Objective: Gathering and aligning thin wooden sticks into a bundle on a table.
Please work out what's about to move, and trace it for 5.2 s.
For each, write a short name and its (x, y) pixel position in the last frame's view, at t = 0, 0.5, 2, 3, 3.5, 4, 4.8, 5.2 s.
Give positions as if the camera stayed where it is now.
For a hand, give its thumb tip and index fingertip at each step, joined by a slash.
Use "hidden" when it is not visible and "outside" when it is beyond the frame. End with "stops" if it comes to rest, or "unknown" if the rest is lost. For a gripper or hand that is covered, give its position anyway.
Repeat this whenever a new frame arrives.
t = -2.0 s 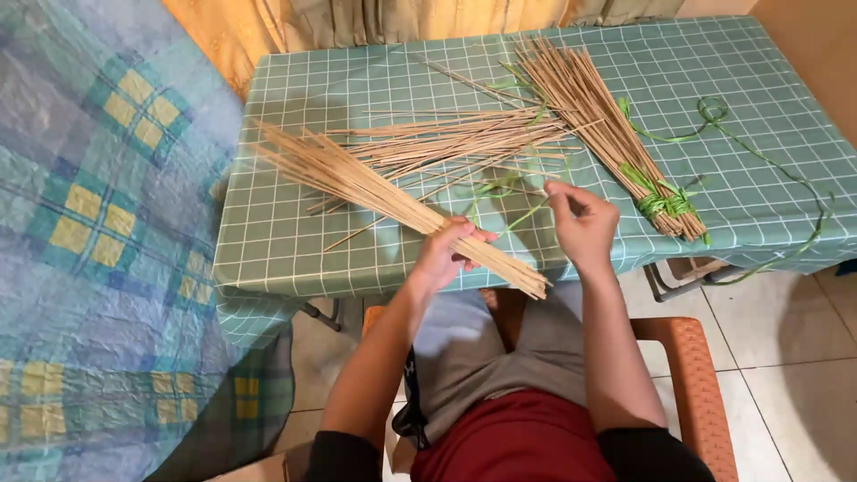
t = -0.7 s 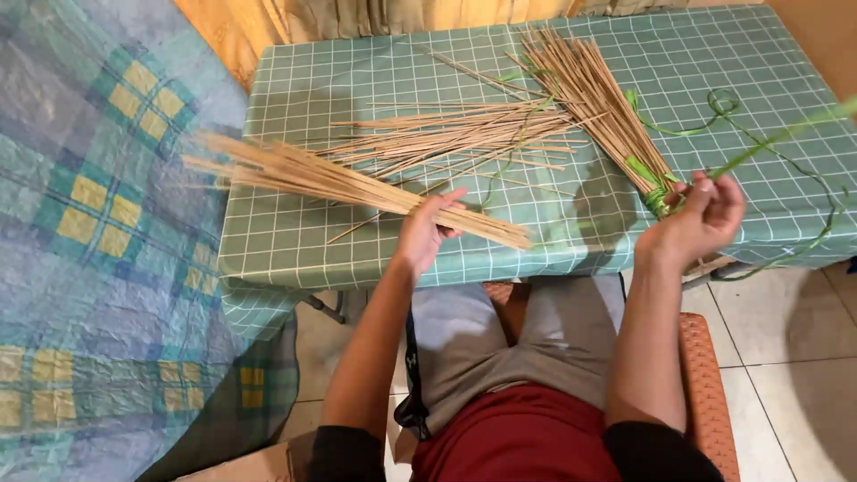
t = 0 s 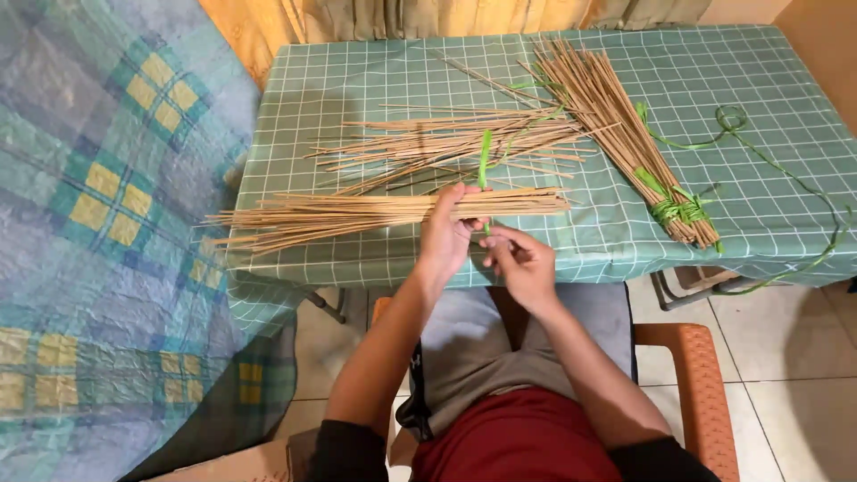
thick bundle of wooden sticks: (391, 210) (390, 201) (402, 231) (384, 197) (370, 221) (376, 217) (362, 211) (365, 216)
green plastic string: (485, 194) (511, 226) (508, 223) (513, 248) (503, 226) (503, 233) (511, 238) (499, 222)
left hand: (460, 184)/(479, 188) (492, 216)/(503, 226) (489, 214)/(493, 215) (501, 239)/(502, 229) (486, 219)/(485, 214) (487, 222)/(487, 216) (500, 234)/(501, 232) (485, 213)/(482, 207)
right hand: (494, 240)/(488, 231) (525, 213)/(516, 212) (526, 252)/(517, 248) (529, 240)/(531, 237) (504, 274)/(506, 279) (520, 280)/(501, 276) (532, 242)/(529, 243) (515, 246)/(507, 242)

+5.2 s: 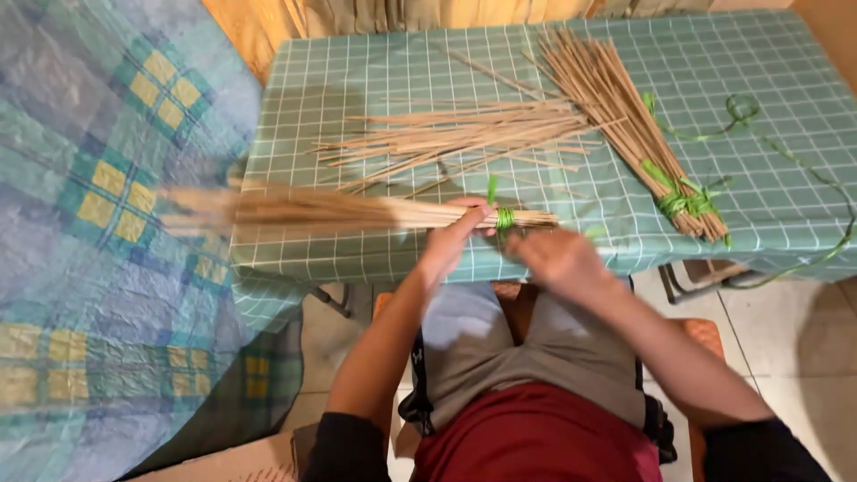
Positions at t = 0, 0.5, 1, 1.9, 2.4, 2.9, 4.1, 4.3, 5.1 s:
thick bundle of wooden sticks: (368, 213) (388, 214) (369, 219) (363, 227) (359, 216) (357, 218) (361, 210) (355, 199) (361, 169)
left hand: (490, 209)/(487, 203) (486, 207)/(488, 203) (489, 208)/(488, 202) (498, 216)/(501, 210) (499, 207)/(495, 206) (512, 217)/(502, 217) (494, 208)/(492, 212) (488, 201)/(480, 210) (498, 222)/(488, 211)
right hand: (520, 243)/(511, 239) (523, 244)/(515, 246) (506, 220)/(507, 217) (504, 218)/(520, 198) (500, 227)/(499, 219) (515, 222)/(514, 199) (518, 227)/(523, 236) (518, 227)/(522, 233) (496, 250)/(484, 214)

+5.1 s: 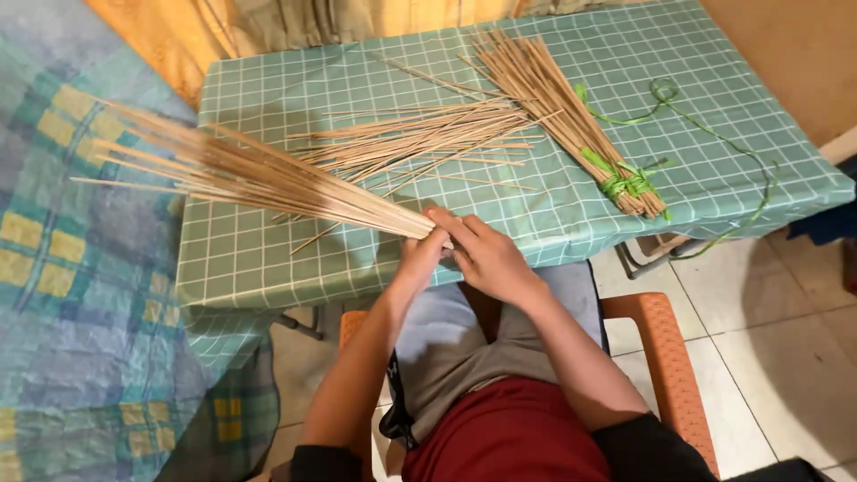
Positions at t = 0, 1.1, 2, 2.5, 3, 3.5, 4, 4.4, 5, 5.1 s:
thick bundle of wooden sticks: (301, 190) (570, 102) (579, 120) stops
small bunch of thin wooden sticks: hidden hidden (444, 161) (454, 191) (360, 219) (337, 220) stops
left hand: (455, 224)/(444, 214) (420, 205)/(422, 199) (416, 207)/(423, 206) (428, 199)/(441, 218) (400, 194)/(426, 209) (372, 194)/(393, 214) (389, 197)/(407, 213) stops
right hand: (454, 254)/(437, 219) (597, 163)/(612, 138) (483, 167)/(477, 159) (492, 187)/(490, 190) (441, 212)/(445, 204) (524, 200)/(534, 174) (502, 211)/(519, 180) (504, 212)/(531, 176) (503, 212)/(519, 189) (499, 214)/(512, 191)

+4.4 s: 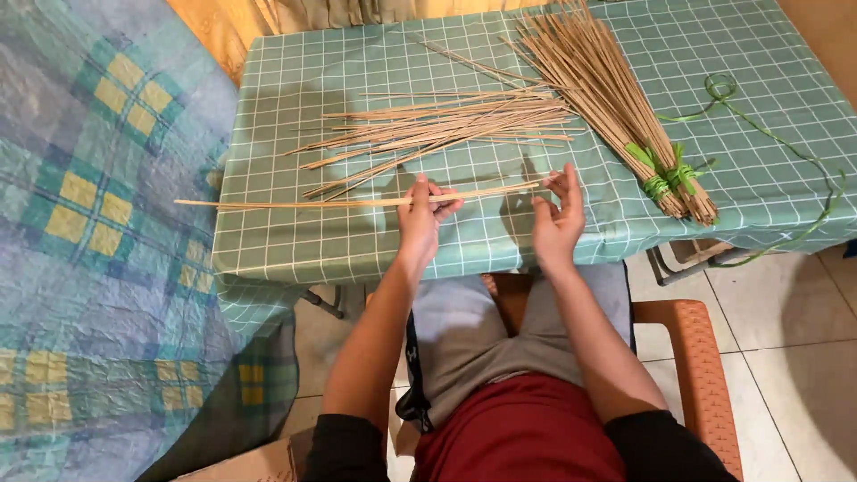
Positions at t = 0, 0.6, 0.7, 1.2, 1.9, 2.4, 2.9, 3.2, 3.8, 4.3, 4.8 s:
few thin wooden sticks: hidden hidden hidden hidden (445, 144) (453, 153) (485, 152) (494, 134) (467, 179) hidden hidden
left hand: (418, 178)/(436, 195) (419, 177)/(436, 196) (422, 178)/(438, 197) (422, 177)/(436, 198) (426, 179)/(441, 201) (426, 176)/(439, 198) (426, 174)/(460, 188) (429, 176)/(461, 185) (431, 176)/(456, 173) (422, 177)/(448, 189) (424, 176)/(447, 197)
right hand: (537, 201)/(570, 166) (537, 202)/(557, 178) (533, 203)/(549, 180) (529, 195)/(531, 189) (546, 154)/(549, 130) (568, 145)/(567, 145) (606, 149)/(595, 148) (619, 145)/(605, 146) (547, 184)/(543, 188) (549, 181)/(557, 184) (546, 188)/(543, 186)

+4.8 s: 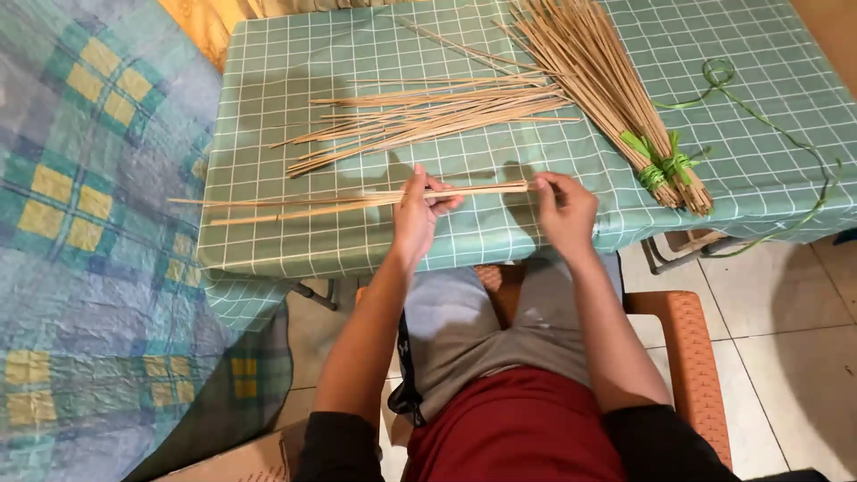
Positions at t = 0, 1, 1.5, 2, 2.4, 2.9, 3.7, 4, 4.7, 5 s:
left hand: (414, 167)/(438, 190) (419, 169)/(436, 181) (421, 169)/(440, 187) (413, 168)/(433, 186) (410, 164)/(428, 176) (424, 168)/(450, 174) (421, 165)/(431, 179) (421, 166)/(434, 183) (437, 187)/(441, 161) (437, 183)/(442, 161)
right hand: (540, 180)/(536, 178) (532, 182)/(537, 183) (538, 181)/(529, 169) (537, 136)/(522, 107) (537, 134)/(532, 127) (511, 180)/(500, 183) (521, 176)/(521, 169) (521, 171)/(523, 163) (546, 173)/(553, 144) (531, 170)/(547, 145)

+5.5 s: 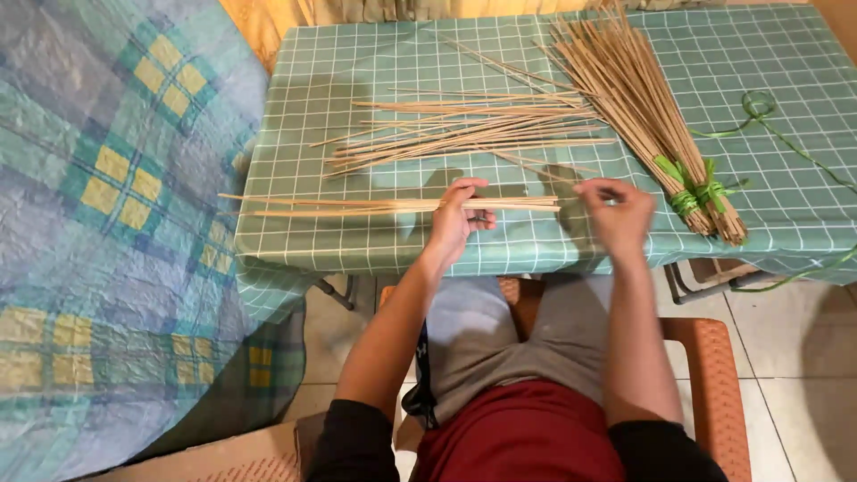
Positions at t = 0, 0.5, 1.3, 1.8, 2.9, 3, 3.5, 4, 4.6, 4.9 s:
thin wooden stick: hidden hidden (505, 158) (498, 166) (571, 178) (563, 167) (509, 179) (467, 192) hidden hidden
left hand: (470, 188)/(483, 182) (466, 177)/(487, 173) (460, 174)/(485, 189) (459, 177)/(485, 191) (453, 173)/(483, 187) (455, 174)/(479, 172) (464, 176)/(475, 165) (455, 175)/(480, 183) (451, 176)/(475, 192) (450, 175)/(474, 192)
right hand: (576, 187)/(579, 186) (694, 162)/(722, 164) (594, 185)/(590, 162) (575, 199)/(577, 187) (711, 184)/(730, 187) (690, 178)/(712, 183) (638, 180)/(658, 187) (595, 180)/(615, 186) (577, 166)/(571, 147) (561, 166)/(557, 167)

